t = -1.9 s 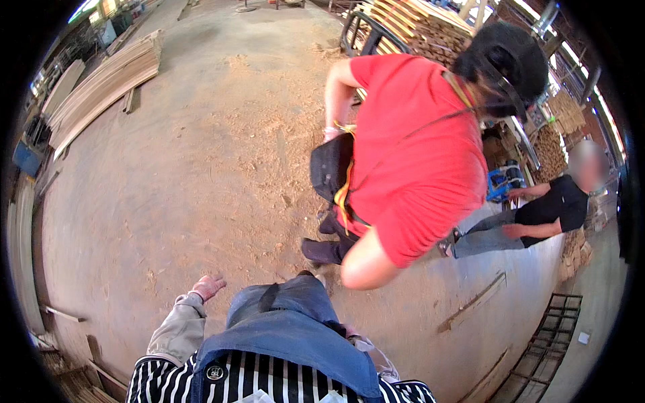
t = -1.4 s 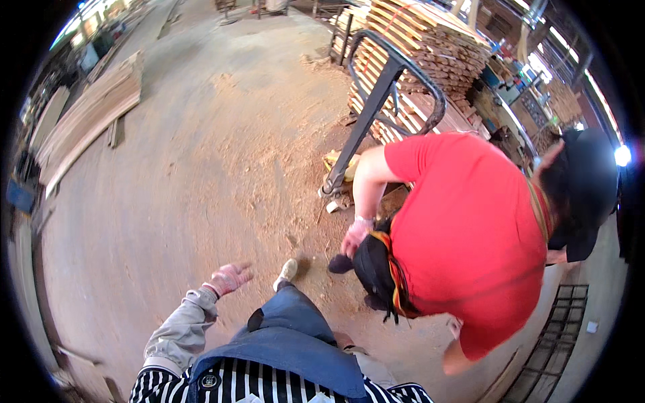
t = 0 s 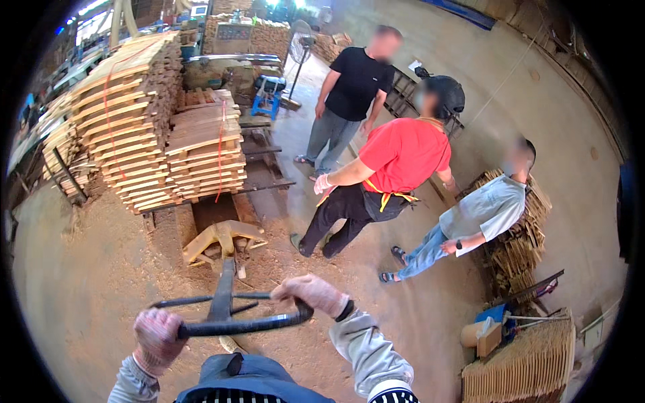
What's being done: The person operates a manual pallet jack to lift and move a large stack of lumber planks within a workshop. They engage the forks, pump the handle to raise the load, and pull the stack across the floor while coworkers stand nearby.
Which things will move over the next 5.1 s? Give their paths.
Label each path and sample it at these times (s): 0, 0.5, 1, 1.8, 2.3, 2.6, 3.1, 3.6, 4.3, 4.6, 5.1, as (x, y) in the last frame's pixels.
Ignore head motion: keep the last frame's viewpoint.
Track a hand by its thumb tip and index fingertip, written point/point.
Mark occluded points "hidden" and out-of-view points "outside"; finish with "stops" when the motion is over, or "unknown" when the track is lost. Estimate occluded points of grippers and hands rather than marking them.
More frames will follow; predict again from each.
yellow pallet jack with black handle: (228, 257) (218, 274) (196, 291) (178, 318) (168, 357) (171, 384) outside outside (100, 397) (104, 394) outside
left hand: (183, 325)/(177, 323) (210, 393)/(198, 387) (178, 396)/(171, 387) outside/(153, 398) outside outside unknown
right hand: (282, 289)/(274, 295) (242, 370)/(248, 366) outside/(214, 385) outside outside outside unknown

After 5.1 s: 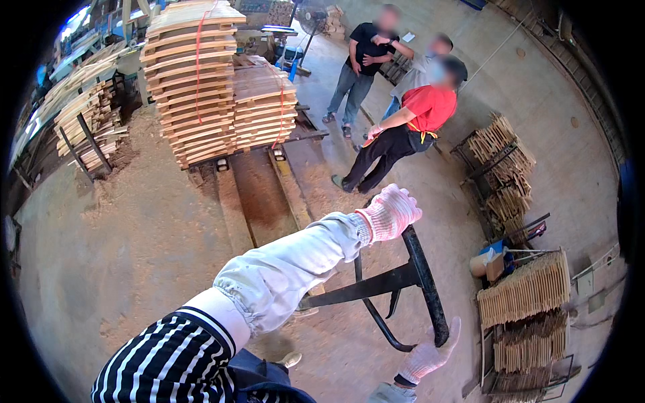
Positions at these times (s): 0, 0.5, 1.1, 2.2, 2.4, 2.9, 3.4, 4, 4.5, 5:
yellow pallet jack with black handle: (310, 300) (324, 311) (329, 295) (404, 273) (397, 252) (419, 248) (435, 252) (430, 254) (435, 256) (412, 233)
left hand: (393, 225)/(404, 218) (395, 223)/(402, 216) (401, 236)/(406, 228) (413, 265)/(417, 251) (414, 271)/(415, 256) (424, 291)/(414, 292) (402, 281)/(369, 280) (387, 264)/(378, 257) (403, 291)/(392, 293) (363, 259)/(355, 262)
right hand: (431, 331)/(456, 320) (436, 316)/(456, 305) (448, 305)/(460, 297) (464, 227)/(468, 214) (462, 226)/(471, 213) (442, 196)/(447, 182) (445, 208)/(450, 194) (450, 203)/(454, 190) (444, 207)/(451, 191) (409, 167)/(415, 153)

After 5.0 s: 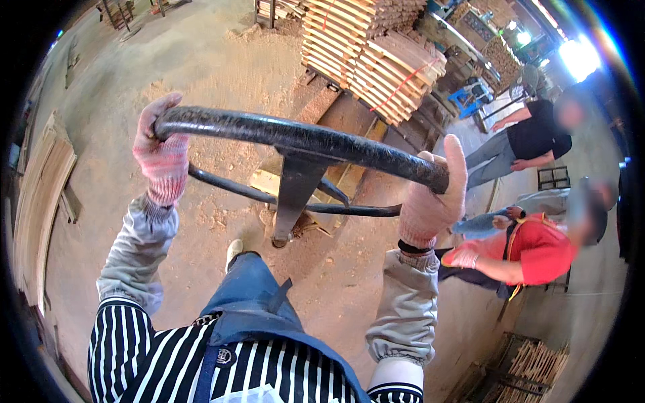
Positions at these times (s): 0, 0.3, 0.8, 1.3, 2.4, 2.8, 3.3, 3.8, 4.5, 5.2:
yellow pallet jack with black handle: (287, 217) (298, 161) (314, 110) (330, 91) (359, 41) (378, 38) (384, 30) (368, 19) (368, 24) (353, 27)
left hand: (186, 119)/(170, 95) (218, 60)/(214, 40) (261, 21)/(260, 8) (288, 1)/outside outside outside outside outside (307, 9)/(307, 4) (287, 23)/(290, 16)
right hand: (427, 161)/(455, 141) (421, 101)/(442, 84) (421, 70)/(437, 57) (417, 47)/(428, 33) (453, 41)/(463, 38) (466, 42)/(472, 39) (461, 49)/(473, 44) (451, 46)/(463, 46) (374, 65)/(388, 57) (347, 74)/(362, 60)

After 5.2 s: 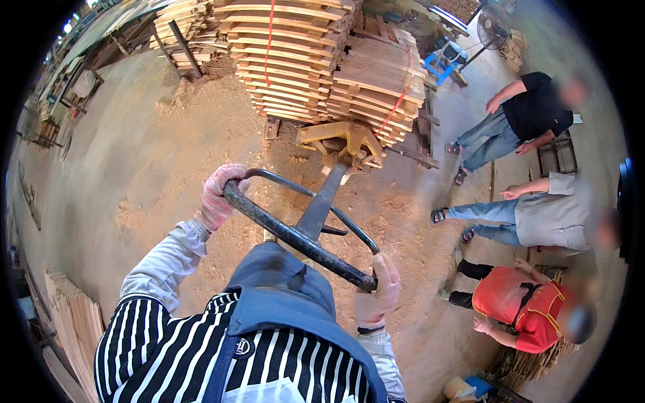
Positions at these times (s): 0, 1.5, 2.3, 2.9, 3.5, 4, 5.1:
yellow pallet jack with black handle: (341, 167) (341, 169) (343, 182) (383, 195) (444, 170) (428, 156) (404, 156)
left hand: (247, 185)/(243, 174) (195, 212)/(194, 204) (172, 227)/(169, 219) (206, 232)/(202, 217) (306, 185)/(300, 170) (343, 54)/(341, 44) (364, 34)/(356, 31)
right hand: (365, 269)/(379, 258) (281, 289)/(284, 280) (247, 300)/(249, 293) (351, 287)/(358, 270) (466, 181)/(482, 166) (448, 65)/(454, 51) (455, 70)/(460, 60)

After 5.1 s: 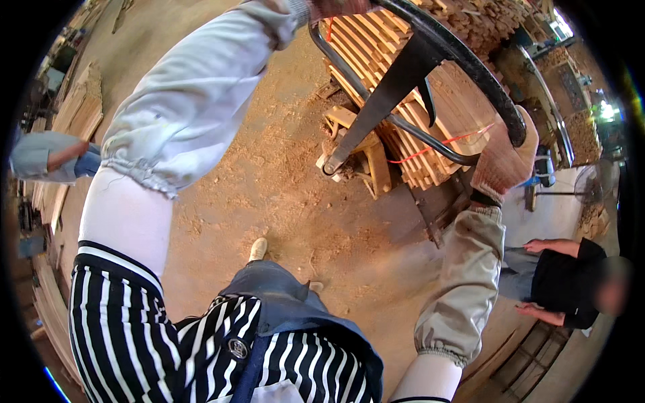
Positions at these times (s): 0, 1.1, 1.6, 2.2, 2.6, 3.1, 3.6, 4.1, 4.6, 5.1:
yellow pallet jack with black handle: (339, 157) (361, 130) (359, 140) (343, 197) (334, 165) (314, 171) (314, 174) (321, 160) (299, 165) (286, 176)
left hand: outside outside outside (188, 150)/(178, 131) (163, 227)/(162, 223) (168, 233)/(164, 232) (175, 244)/(177, 242) (180, 242)/(177, 240) (180, 245)/(177, 240) (181, 236)/(182, 224)
right hand: (501, 113)/(517, 106) (506, 109)/(523, 106) (511, 108)/(527, 108) (265, 282)/(280, 271) (247, 237)/(249, 234) (298, 282)/(298, 278) (284, 314)/(296, 314) (301, 294)/(314, 288) (225, 334)/(228, 338) (247, 326)/(250, 328)

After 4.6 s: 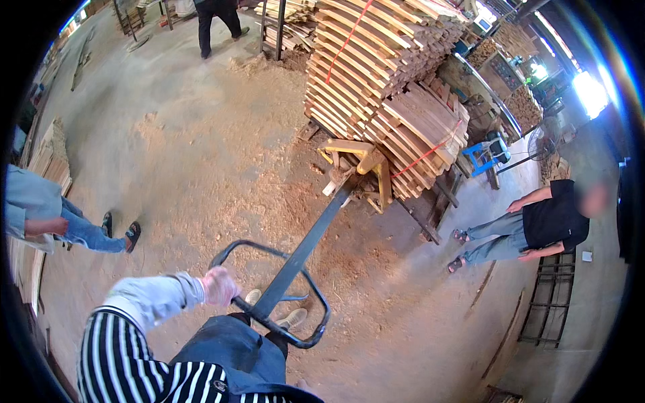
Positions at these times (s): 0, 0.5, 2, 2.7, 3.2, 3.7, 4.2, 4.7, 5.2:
yellow pallet jack with black handle: (346, 187) (359, 190) (358, 191) (355, 194) (359, 213) (343, 199) (350, 196) (361, 200) (350, 206)
left hand: (230, 297)/(226, 292) (250, 278)/(247, 265) (229, 303)/(227, 296) (223, 305)/(223, 303) (256, 294)/(257, 287) (238, 317)/(239, 316) (256, 308)/(254, 318) (251, 282)/(245, 273) (250, 314)/(251, 312)
right hand: (295, 382)/(297, 386) (315, 366)/(315, 368) (305, 342)/(310, 336) (295, 340)/(297, 337) (348, 325)/(343, 325) (381, 262)/(387, 257) (289, 333)/(301, 319) (332, 327)/(341, 315) (321, 344)/(322, 336)

